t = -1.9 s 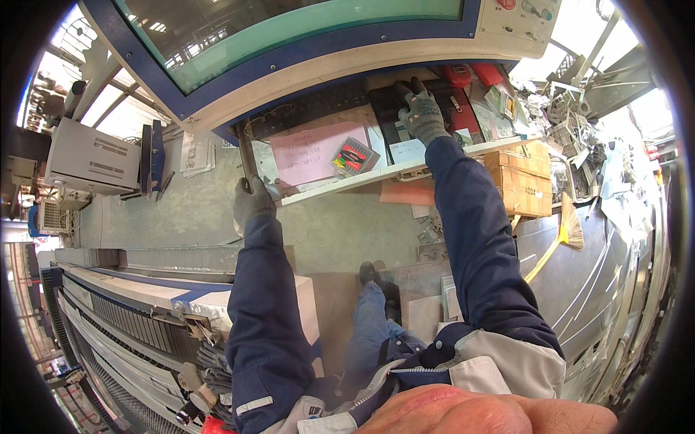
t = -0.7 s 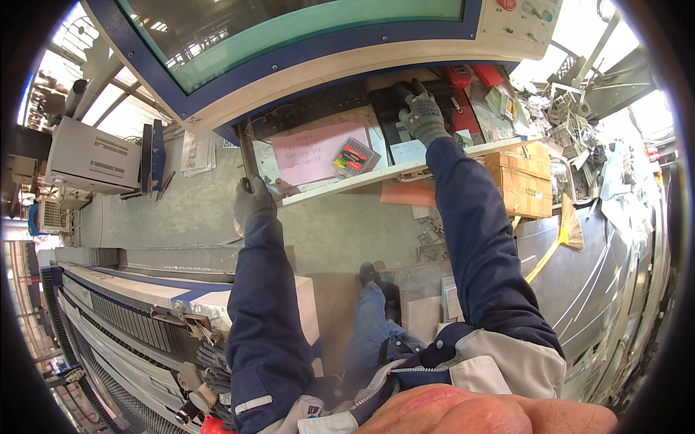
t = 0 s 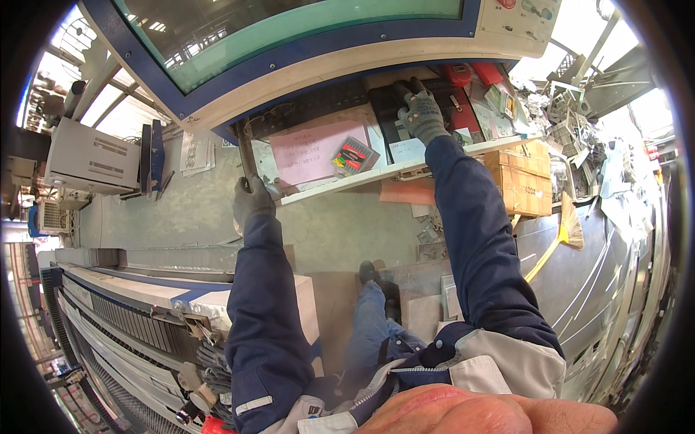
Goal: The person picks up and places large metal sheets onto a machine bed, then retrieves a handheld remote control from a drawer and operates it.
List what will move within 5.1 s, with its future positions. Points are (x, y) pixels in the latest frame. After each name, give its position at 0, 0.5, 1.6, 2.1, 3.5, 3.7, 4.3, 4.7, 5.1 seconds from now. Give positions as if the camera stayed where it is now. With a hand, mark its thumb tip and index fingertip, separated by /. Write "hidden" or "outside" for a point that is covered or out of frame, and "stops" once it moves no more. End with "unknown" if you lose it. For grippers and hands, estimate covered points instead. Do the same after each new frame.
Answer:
right hand: (404, 113)/(397, 89) (402, 108)/(400, 81) (404, 110)/(399, 84) (405, 109)/(397, 84) (409, 104)/(405, 77) (408, 103)/(405, 77) (407, 102)/(411, 77) (404, 105)/(406, 80) (401, 109)/(403, 85)

